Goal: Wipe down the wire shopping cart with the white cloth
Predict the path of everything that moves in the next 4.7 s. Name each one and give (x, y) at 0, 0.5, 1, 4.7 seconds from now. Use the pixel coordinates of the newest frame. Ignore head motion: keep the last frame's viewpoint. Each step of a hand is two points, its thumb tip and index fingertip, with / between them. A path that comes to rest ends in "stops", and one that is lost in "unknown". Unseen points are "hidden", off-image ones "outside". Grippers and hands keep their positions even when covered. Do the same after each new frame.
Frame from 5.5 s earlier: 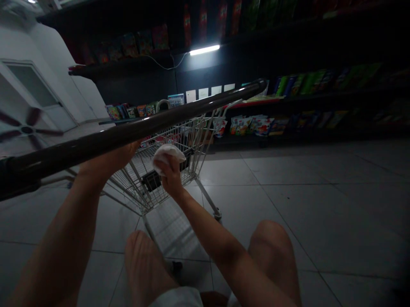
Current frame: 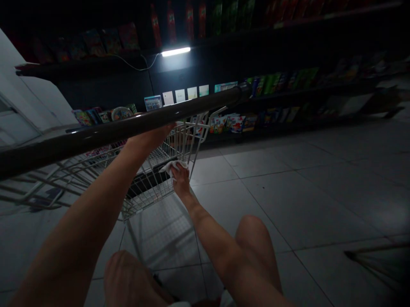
white cloth: (172, 167) (179, 187) (179, 180) (190, 139)
left hand: (176, 123)/(171, 120) (174, 124)/(162, 122) (174, 127)/(163, 121) unknown
right hand: (174, 178)/(170, 169) (178, 184)/(177, 182) (179, 169)/(184, 167) (161, 83)/(168, 113)

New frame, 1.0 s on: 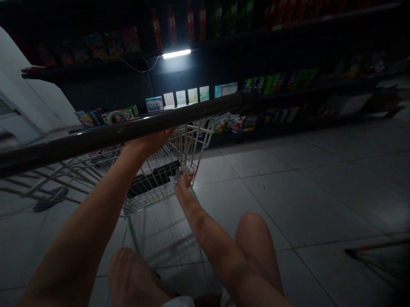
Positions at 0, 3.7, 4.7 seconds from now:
wire shopping cart: (151, 166) hidden (125, 178)
white cloth: (181, 178) (193, 137) (182, 168)
right hand: (181, 167)/(185, 166) (166, 86)/(172, 113) (178, 172)/(178, 166)

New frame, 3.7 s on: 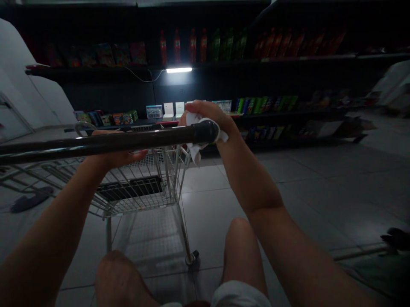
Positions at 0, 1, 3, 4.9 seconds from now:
wire shopping cart: hidden (135, 171) (146, 164) hidden
white cloth: (197, 141) (183, 170) (153, 158) (135, 150)
right hand: (181, 97)/(181, 119) (180, 173)/(179, 168) (154, 172)/(149, 159) (142, 157)/(133, 153)

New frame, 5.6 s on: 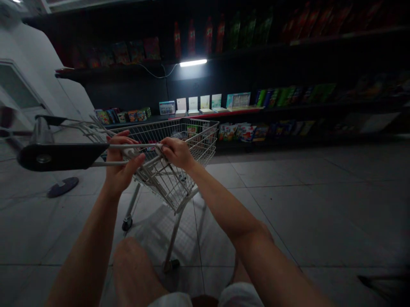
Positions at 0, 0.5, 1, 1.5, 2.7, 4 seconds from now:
white cloth: (161, 150) (167, 142) (142, 180) (165, 196) (158, 167) (174, 194)
left hand: (144, 156)/(134, 148) (109, 177)/(97, 185) (151, 156)/(133, 159) (141, 162)/(130, 165) (143, 160)/(131, 164) (159, 153)/(147, 158)
right hand: (163, 146)/(161, 147) (165, 144)/(165, 141) (144, 187)/(136, 186) (169, 201)/(162, 205) (163, 177)/(155, 177) (177, 201)/(172, 194)

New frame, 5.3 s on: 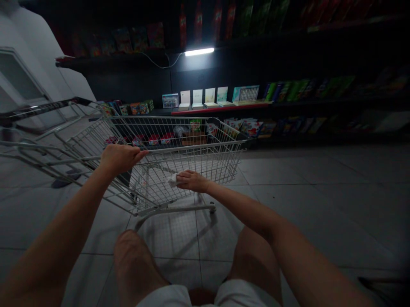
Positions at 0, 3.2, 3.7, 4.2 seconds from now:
wire shopping cart: (163, 160) (147, 170) (152, 170) (150, 171)
white cloth: (175, 179) hidden (140, 184) hidden
left hand: (146, 153)/(134, 157) (130, 180)/(125, 153) stops

